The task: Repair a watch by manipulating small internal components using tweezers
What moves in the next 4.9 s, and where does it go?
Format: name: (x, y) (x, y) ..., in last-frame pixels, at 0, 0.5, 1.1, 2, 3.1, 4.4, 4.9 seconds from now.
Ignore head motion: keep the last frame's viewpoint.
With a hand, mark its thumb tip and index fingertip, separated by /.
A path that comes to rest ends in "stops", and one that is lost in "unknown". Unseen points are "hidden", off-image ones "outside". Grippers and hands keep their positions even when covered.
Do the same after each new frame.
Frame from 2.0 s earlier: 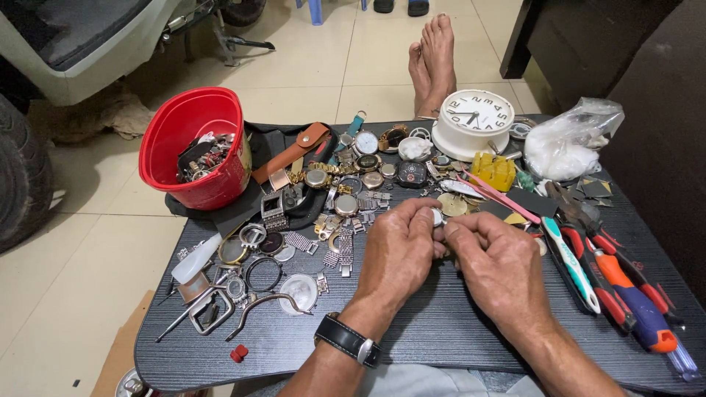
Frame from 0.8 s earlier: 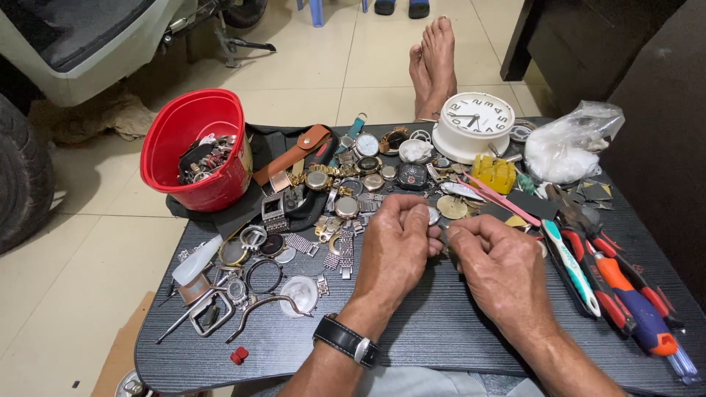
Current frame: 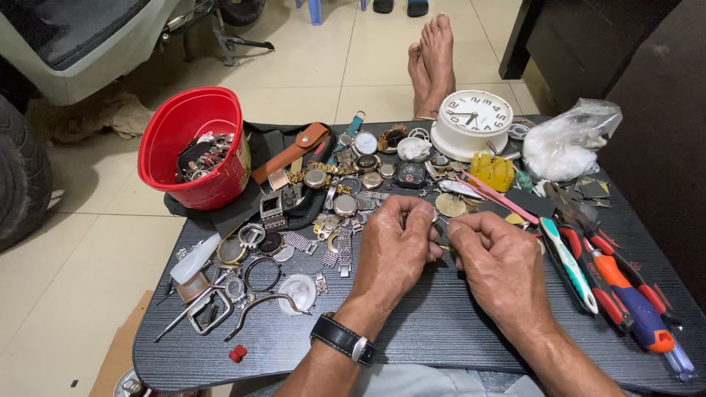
left hand: (428, 213)/(430, 214) (429, 211)/(430, 215) (430, 213)/(432, 215) (426, 211)/(433, 216) (432, 217)/(439, 220) (442, 226)/(429, 210) (434, 222)/(433, 208)

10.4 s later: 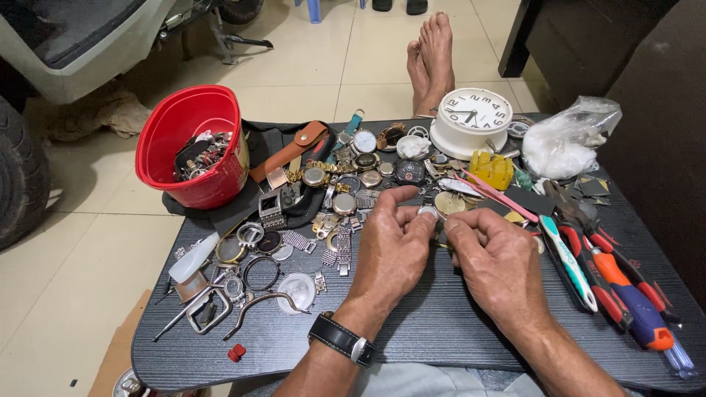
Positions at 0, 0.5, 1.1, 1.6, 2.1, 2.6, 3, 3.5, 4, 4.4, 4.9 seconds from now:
left hand: (427, 219)/(415, 193) (425, 218)/(416, 194) (423, 212)/(412, 192) (428, 217)/(418, 202) (431, 220)/(425, 209) (426, 214)/(420, 206) stops

